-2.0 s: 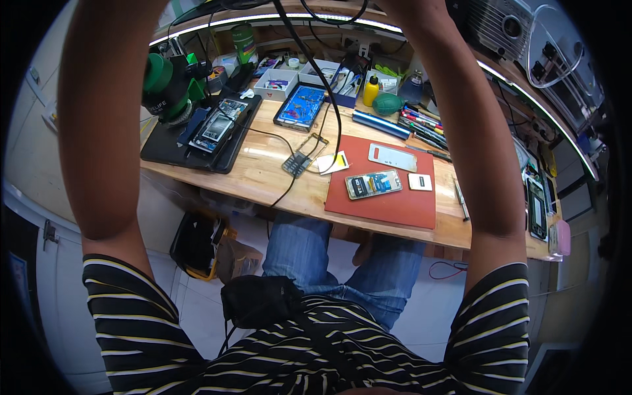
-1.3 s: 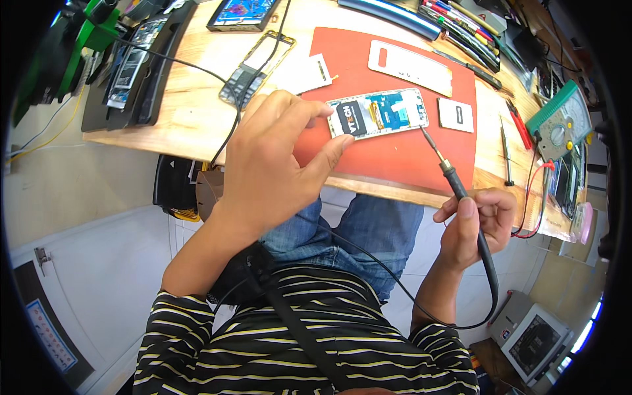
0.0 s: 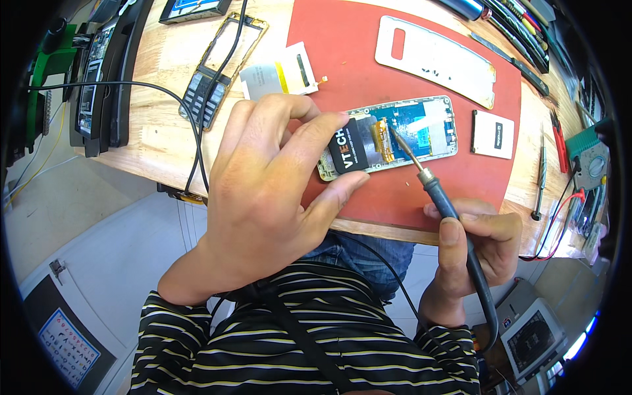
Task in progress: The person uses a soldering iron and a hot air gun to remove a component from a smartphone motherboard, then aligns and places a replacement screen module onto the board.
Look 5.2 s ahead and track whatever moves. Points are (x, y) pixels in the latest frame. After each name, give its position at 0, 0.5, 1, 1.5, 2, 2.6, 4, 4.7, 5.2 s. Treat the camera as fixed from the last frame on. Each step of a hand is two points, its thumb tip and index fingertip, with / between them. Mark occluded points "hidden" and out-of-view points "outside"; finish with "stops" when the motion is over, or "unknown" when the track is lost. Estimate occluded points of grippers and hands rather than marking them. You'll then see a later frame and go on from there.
black and silver VTECH metal card: (355, 145) (356, 147) (359, 148) (359, 148) (360, 150) (361, 151) (325, 25) stops
left hand: (341, 180)/(343, 117) (339, 171)/(348, 119) (343, 168)/(357, 117) (344, 170)/(361, 118) (342, 170)/(360, 122) (342, 172)/(357, 122) (335, 158)/(368, 130) (343, 150)/(367, 127) (350, 152)/(369, 129)
right hand: (434, 220)/(468, 218) (431, 219)/(465, 218) (438, 217)/(470, 215) (433, 216)/(468, 214) (431, 215)/(466, 212) (431, 216)/(466, 214) (452, 212)/(479, 215) (441, 211)/(473, 210) (439, 211)/(472, 210)

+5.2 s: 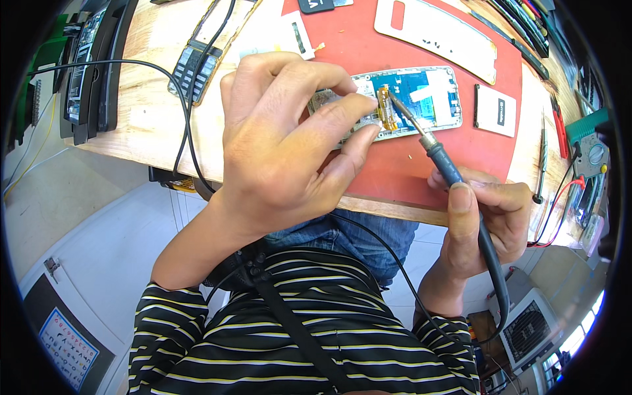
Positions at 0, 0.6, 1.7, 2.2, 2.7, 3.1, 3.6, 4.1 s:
soldering iron: (444, 165) (445, 166) (453, 195) (445, 200) (444, 199) (444, 199) (442, 195) (442, 192)
left hand: (348, 126)/(369, 99) (353, 138)/(372, 109) (347, 140)/(365, 68) (350, 142)/(368, 96) (350, 139)/(364, 95) (351, 141)/(364, 100) (353, 142)/(366, 104) (354, 141)/(366, 106)
right hand: (443, 188)/(477, 187) (445, 188)/(478, 187) (437, 202)/(469, 198) (432, 201)/(460, 205) (427, 196)/(457, 203) (429, 198)/(458, 203) (426, 195)/(456, 202) (426, 193)/(456, 200)

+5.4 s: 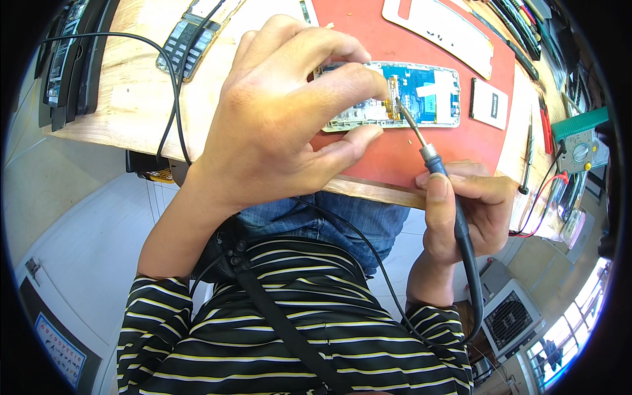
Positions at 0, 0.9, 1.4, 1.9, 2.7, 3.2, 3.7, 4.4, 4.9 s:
soldering iron: (438, 172) (439, 170) (439, 168) (438, 165) (438, 163) (437, 161) (439, 160) stops
left hand: (352, 127)/(371, 92) (351, 128)/(379, 90) (351, 126)/(380, 92) (349, 126)/(378, 91) (349, 126)/(375, 81) stops
right hand: (423, 175)/(453, 179) (426, 172)/(455, 176) (424, 171)/(452, 174) (423, 170)/(454, 173) (423, 170)/(455, 171) (420, 170)/(453, 167) (417, 168)/(453, 163) stops

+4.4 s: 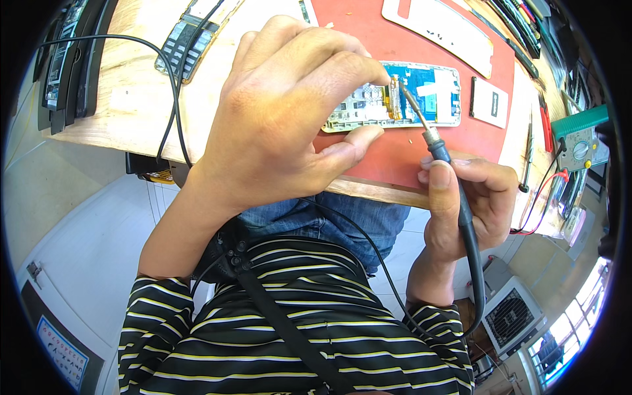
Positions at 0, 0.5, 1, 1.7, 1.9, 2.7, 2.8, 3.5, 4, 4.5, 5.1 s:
soldering iron: (442, 158) (440, 155) (488, 169) (500, 159) (495, 151) (482, 145) (481, 145) (477, 144) (474, 138) (475, 143) (584, 77)
open phone body with blue motherboard: (390, 95) (390, 95) (395, 98) (400, 105) (401, 103) (405, 95) (405, 95) (428, 90) stops
LCD screen module: (291, 9) (291, 9) (291, 9) (291, 9) (291, 9) (291, 9) (291, 9) (275, 25) (279, 24) (389, 132) (529, 58)
left hand: (347, 124)/(375, 78) (347, 122)/(375, 76) (353, 120)/(381, 56) (348, 131)/(368, 79) (346, 135)/(370, 85) (341, 158)/(362, 112) (342, 160)/(362, 112) (266, 61)/outside (274, 56)/outside (355, 150)/(420, 97) unknown
right hand: (419, 167)/(455, 162) (418, 165)/(451, 160) (477, 183)/(500, 179) (465, 153)/(494, 150) (455, 145)/(487, 134) (435, 151)/(467, 137) (434, 152)/(466, 138) (446, 147)/(465, 133) (436, 142)/(456, 128) (391, 179)/(457, 135) unknown

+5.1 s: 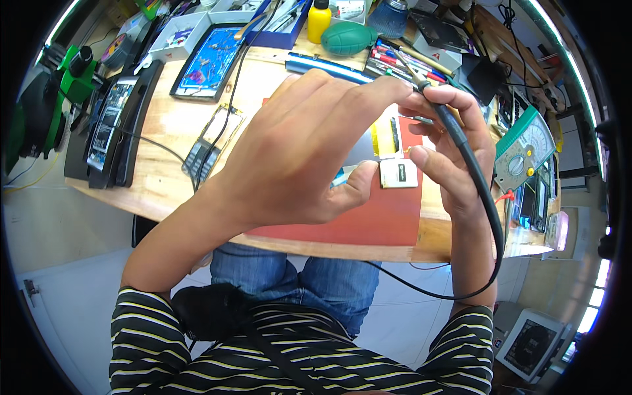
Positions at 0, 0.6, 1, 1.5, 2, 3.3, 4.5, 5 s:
soldering iron: (445, 116) (433, 87) (425, 100) (430, 106) (430, 103) (429, 101) (429, 105) (434, 107)
LCD screen module: (373, 141) (355, 99) (353, 110) (352, 111) (354, 113) (353, 114) (354, 115) (347, 131)
left hand: (354, 158)/(394, 90) (352, 134)/(355, 47) (329, 91)/(359, 77) (324, 93)/(364, 86) (327, 92)/(366, 91) (327, 93)/(364, 93) (328, 91)/(368, 94) (327, 94)/(362, 105)
right hand: (411, 153)/(426, 90) (405, 127)/(421, 70) (388, 143)/(416, 92) (394, 143)/(421, 97) (397, 139)/(421, 96) (397, 137)/(420, 97) (400, 134)/(420, 99) (410, 126)/(423, 96)

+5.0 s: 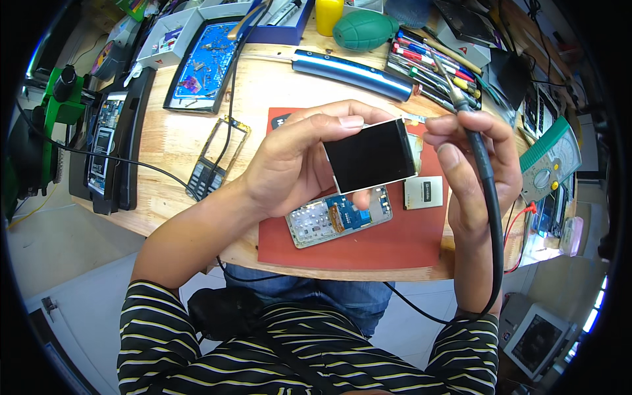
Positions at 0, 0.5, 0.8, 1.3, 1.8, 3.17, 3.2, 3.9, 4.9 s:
soldering iron: (471, 128) (440, 131) (439, 128) (437, 129) (437, 130) (430, 127) stops
left hand: (344, 110)/(386, 119) (387, 154)/(383, 113) (390, 197)/(384, 111) (385, 188)/(390, 116) (376, 182)/(389, 116) (376, 186)/(392, 125) (374, 183)/(392, 124) (366, 185)/(391, 122) (400, 166)/(400, 101)
right hand: (442, 150)/(458, 112) (412, 157)/(426, 113) (414, 156)/(425, 111) (415, 162)/(423, 109) (418, 158)/(422, 106) (413, 151)/(412, 102) (412, 151)/(412, 100) (411, 159)/(418, 107) (414, 155)/(417, 102)

